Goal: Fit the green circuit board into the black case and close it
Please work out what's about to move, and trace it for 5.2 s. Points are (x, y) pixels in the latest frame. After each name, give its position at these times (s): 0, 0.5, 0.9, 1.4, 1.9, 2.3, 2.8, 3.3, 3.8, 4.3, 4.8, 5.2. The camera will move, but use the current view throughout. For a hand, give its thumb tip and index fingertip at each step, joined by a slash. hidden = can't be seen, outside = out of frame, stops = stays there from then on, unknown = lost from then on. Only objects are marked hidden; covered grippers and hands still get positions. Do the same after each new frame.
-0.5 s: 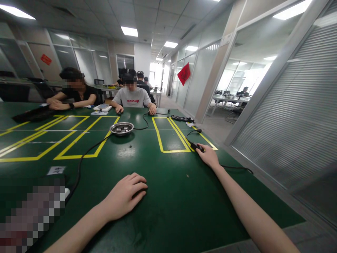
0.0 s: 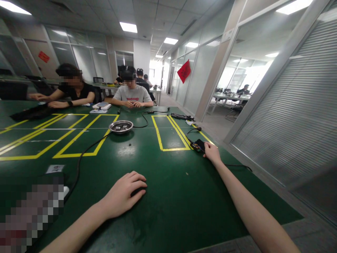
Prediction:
green circuit board with attached power cord: (196, 147) (198, 146) (200, 146) (164, 172) (154, 183) (152, 190) (149, 188) (151, 185) (149, 181) (149, 182) (150, 180) (151, 194)
black case bottom half: (195, 148) (197, 148) (198, 148) (160, 177) (154, 197) stops
black case lid: (201, 143) (200, 143) (199, 143) (159, 166) (152, 178) (148, 170) stops
left hand: (143, 190)/(147, 190) (143, 191)/(148, 191) (137, 175)/(140, 177) (133, 170)/(141, 166) (145, 197)/(149, 181) (145, 208)/(148, 183) (145, 203)/(147, 185) (141, 186)/(143, 180) (138, 181)/(137, 183) (138, 183)/(137, 186) (138, 181)/(138, 185) (138, 196)/(138, 199)
right hand: (204, 144)/(202, 143) (195, 147)/(197, 146) (197, 148)/(199, 146) (165, 177)/(160, 169) (153, 191)/(151, 181) (155, 195)/(150, 187) (152, 192)/(148, 188) (153, 192)/(147, 184) (154, 191)/(149, 174) (155, 191)/(158, 179) (162, 178)/(163, 180) (163, 191)/(165, 193)

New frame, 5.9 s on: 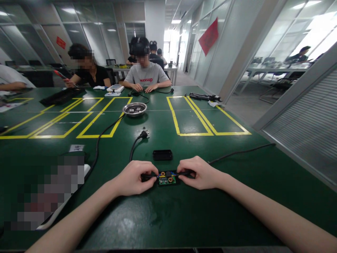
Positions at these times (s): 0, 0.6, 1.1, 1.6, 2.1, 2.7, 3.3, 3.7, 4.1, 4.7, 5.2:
black case bottom half: (168, 183) (169, 183) (167, 181) (165, 179) (167, 180) (167, 180) (167, 180) (167, 180) (165, 180) (165, 174) (166, 174)
black case lid: (163, 155) (163, 155) (163, 155) (163, 155) (164, 160) (165, 163) (165, 165) (165, 170) (165, 172) (164, 169) (166, 168)
left hand: (155, 179)/(158, 180) (155, 179)/(159, 180) (154, 177)/(156, 179) (154, 174)/(151, 178) (159, 170)/(161, 162) (156, 169)/(160, 158) (155, 169)/(159, 166) (158, 178)/(158, 171) (157, 187)/(160, 170) (159, 175)/(161, 166) (165, 175)/(161, 169)
right hand: (180, 177)/(181, 178) (179, 185)/(184, 182) (177, 182)/(178, 176) (174, 179)/(177, 176) (173, 163)/(168, 162) (172, 165)/(169, 161) (171, 170)/(169, 167) (174, 179)/(170, 173) (175, 182)/(170, 174) (170, 177)/(164, 167) (169, 176)/(166, 167)

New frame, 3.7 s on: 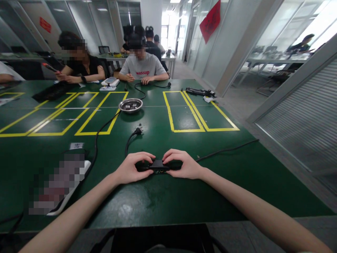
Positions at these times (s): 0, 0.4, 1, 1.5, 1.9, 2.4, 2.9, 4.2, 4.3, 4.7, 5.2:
black case bottom half: (160, 172) (159, 172) (159, 168) (160, 167) (159, 167) (159, 167) (159, 166) (217, 119) (215, 124) (217, 126) (217, 125)
black case lid: (158, 165) (158, 167) (158, 163) (160, 163) (159, 163) (159, 162) (159, 161) (217, 115) (215, 122) (217, 124) (218, 123)
left hand: (152, 171)/(153, 165) (152, 179)/(155, 164) (154, 168)/(156, 161) (159, 168)/(156, 163) (158, 168)/(159, 160) (158, 168)/(158, 160) (159, 167)/(157, 159) (151, 160)/(153, 158) stops
right hand: (167, 172)/(163, 167) (167, 174)/(163, 168) (164, 170)/(158, 161) (163, 169)/(160, 162) (162, 168)/(158, 161) (159, 168)/(158, 160) (160, 168)/(158, 160) (212, 119)/(217, 117) (211, 124)/(215, 121) (214, 127)/(216, 123) (218, 124)/(220, 119)

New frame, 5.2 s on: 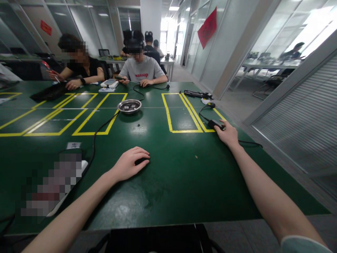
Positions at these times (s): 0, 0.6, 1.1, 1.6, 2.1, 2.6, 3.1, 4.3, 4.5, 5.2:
green circuit board with attached power cord: hidden (215, 128) (218, 127) (218, 129) (161, 165) (159, 166) (158, 163) (157, 159) (157, 160) (158, 162)
black case bottom half: (215, 126) (214, 131) (216, 130) (216, 130) (159, 171) (159, 175) stops
black case lid: (215, 124) (218, 124) (220, 123) (217, 125) (157, 157) (156, 157) (155, 153) (156, 149) stops
left hand: (148, 161)/(150, 160) (148, 161)/(150, 161) (148, 161)/(150, 161) (148, 161)/(150, 162) (151, 167)/(154, 157) (150, 163)/(152, 163) (149, 163)/(152, 157) stops
right hand: (215, 126)/(218, 121) (223, 124)/(222, 121) (211, 127)/(215, 126) (212, 128)/(214, 125) (161, 168)/(154, 159) (159, 173)/(155, 159) (160, 171)/(157, 161) (163, 161)/(160, 154) (169, 160)/(169, 161) (172, 160)/(172, 162)

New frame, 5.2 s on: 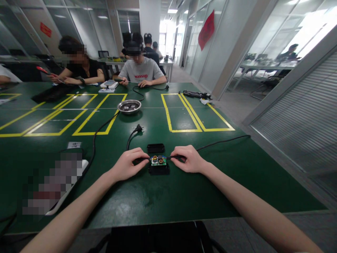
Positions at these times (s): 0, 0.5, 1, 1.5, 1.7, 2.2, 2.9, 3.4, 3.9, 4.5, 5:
black case lid: (155, 148) (155, 148) (155, 148) (155, 148) (155, 148) (155, 148) (157, 152) (157, 153) (157, 154) (157, 156) (156, 161)
left hand: (147, 160)/(150, 161) (147, 162)/(151, 162) (149, 164)/(152, 165) (148, 162)/(149, 167) (147, 163)/(148, 167) (145, 153)/(148, 151) (148, 155)/(150, 149) (148, 154)/(148, 153) (147, 155)/(149, 152) (147, 157)/(149, 156) (147, 160)/(149, 162)
right hand: (172, 159)/(172, 161) (169, 162)/(169, 163) (171, 164)/(169, 164) (170, 165)/(167, 164) (169, 164)/(168, 165) (164, 158)/(159, 149) (166, 155)/(160, 149) (165, 154)/(161, 150) (165, 155)/(161, 151) (166, 158)/(161, 155) (164, 164)/(161, 161)

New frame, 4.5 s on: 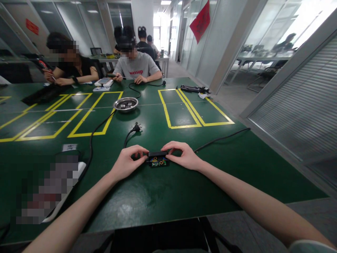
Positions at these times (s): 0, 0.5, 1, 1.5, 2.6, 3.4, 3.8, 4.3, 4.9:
black case bottom half: (160, 165) (160, 165) (157, 164) (159, 163) (157, 167) (159, 161) (158, 161) (158, 161) (165, 157)
black case lid: (157, 155) (156, 160) (157, 159) (158, 159) (157, 162) (158, 156) (157, 158) (158, 157) (165, 153)
left hand: (146, 156)/(149, 155) (146, 159)/(149, 161) (152, 165)/(153, 159) (155, 167)/(157, 155) (158, 170)/(159, 154) (154, 161)/(156, 148) (156, 164)/(156, 156) (157, 164)/(157, 155) (155, 164)/(161, 151)
right hand: (166, 156)/(161, 153) (165, 162)/(162, 159) (162, 161)/(160, 157) (161, 161)/(156, 157) (165, 167)/(160, 165) (163, 164)/(160, 154) (161, 163)/(163, 157) (160, 163)/(159, 156) (160, 157)/(161, 152)

